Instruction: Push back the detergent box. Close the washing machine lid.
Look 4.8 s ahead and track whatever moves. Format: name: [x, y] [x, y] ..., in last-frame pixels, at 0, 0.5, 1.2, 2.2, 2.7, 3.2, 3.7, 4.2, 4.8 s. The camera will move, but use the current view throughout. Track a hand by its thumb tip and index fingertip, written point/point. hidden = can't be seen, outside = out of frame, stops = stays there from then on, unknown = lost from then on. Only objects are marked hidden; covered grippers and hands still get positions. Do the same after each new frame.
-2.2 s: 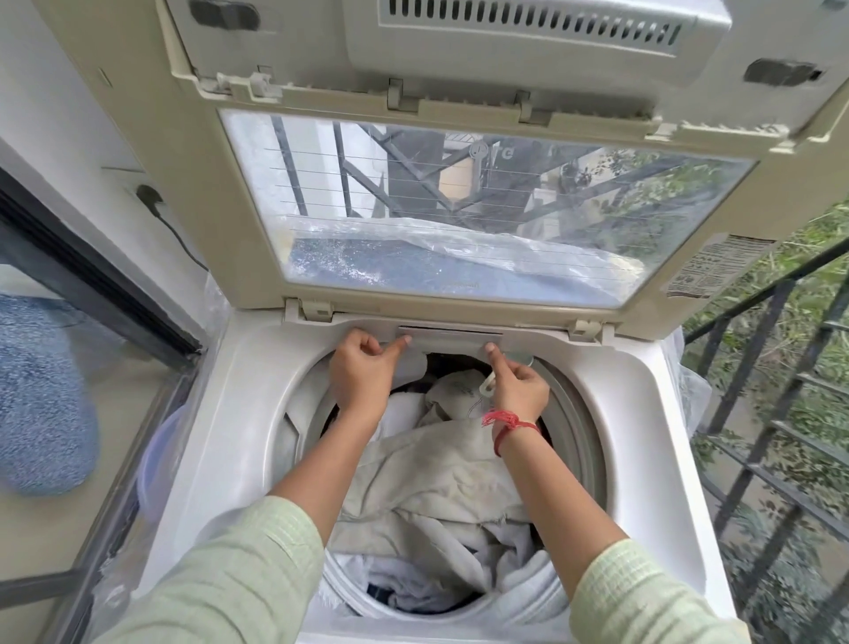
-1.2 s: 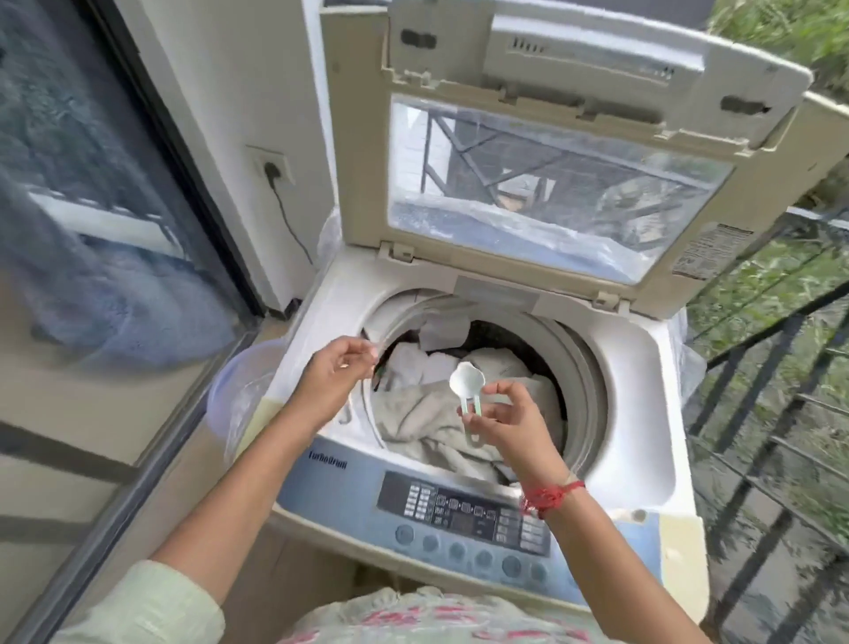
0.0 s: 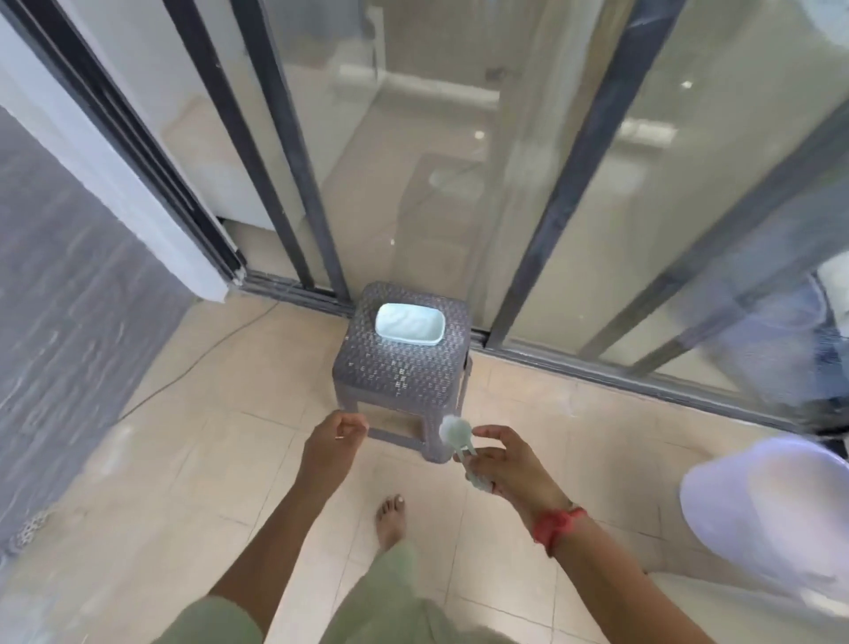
small white plastic scoop: [462, 444] [417, 333] [405, 319] [437, 319] hidden hidden hidden hidden hidden
left hand: [365, 428]/[367, 428] [357, 368]/[361, 364] [359, 376]/[363, 372] [462, 394]/[470, 392] outside outside unknown
right hand: [465, 467]/[473, 439] [428, 351]/[429, 339] [418, 325]/[424, 323] [511, 427]/[523, 395] outside unknown

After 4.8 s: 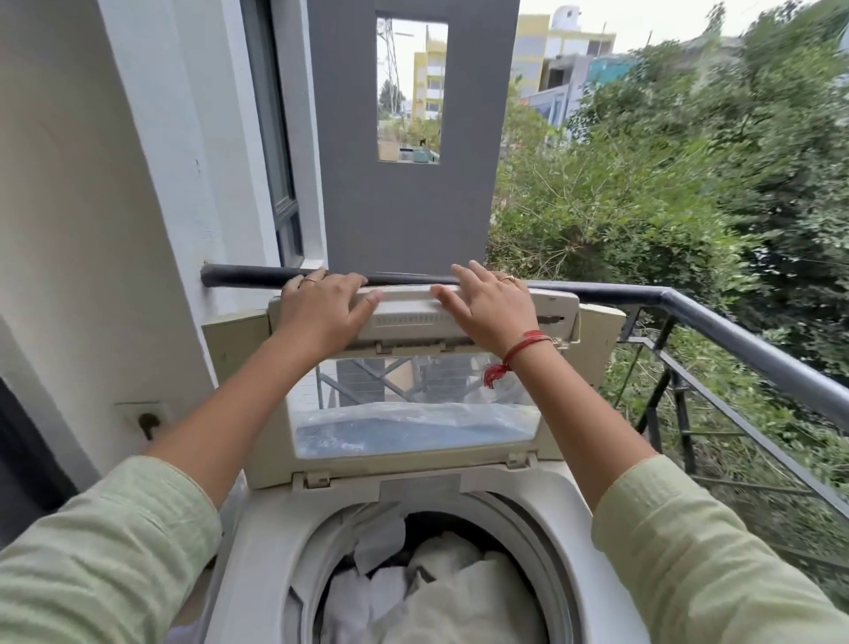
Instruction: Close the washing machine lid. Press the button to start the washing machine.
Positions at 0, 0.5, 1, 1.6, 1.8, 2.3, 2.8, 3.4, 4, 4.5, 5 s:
folding washing machine lid with window: [418, 378] [425, 450] [441, 569] [447, 590] [454, 592] [444, 610] stops
left hand: [379, 288]/[363, 284] [380, 470]/[361, 448] outside outside outside outside outside outside outside outside outside
right hand: [437, 288]/[453, 270] [466, 462]/[512, 452] outside outside outside outside outside outside outside outside outside

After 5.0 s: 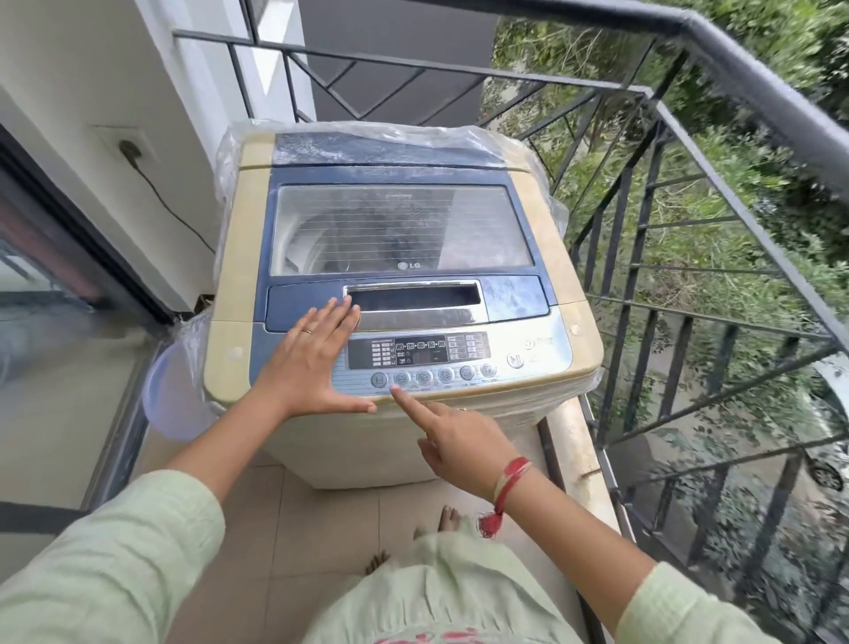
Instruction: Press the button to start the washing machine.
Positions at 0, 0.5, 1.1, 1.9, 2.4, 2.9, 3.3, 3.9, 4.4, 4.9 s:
left hand: [379, 405]/[357, 307] [379, 404]/[356, 307] [381, 398]/[359, 304] [380, 397]/[356, 304] [381, 394]/[356, 303] stops
right hand: [419, 429]/[393, 377] [416, 419]/[381, 366] [423, 410]/[382, 358] [468, 423]/[451, 357] [486, 428]/[499, 357] [472, 414]/[469, 351] [470, 421]/[468, 350] [519, 397]/[516, 337] [527, 408]/[515, 351] [473, 480]/[461, 476]

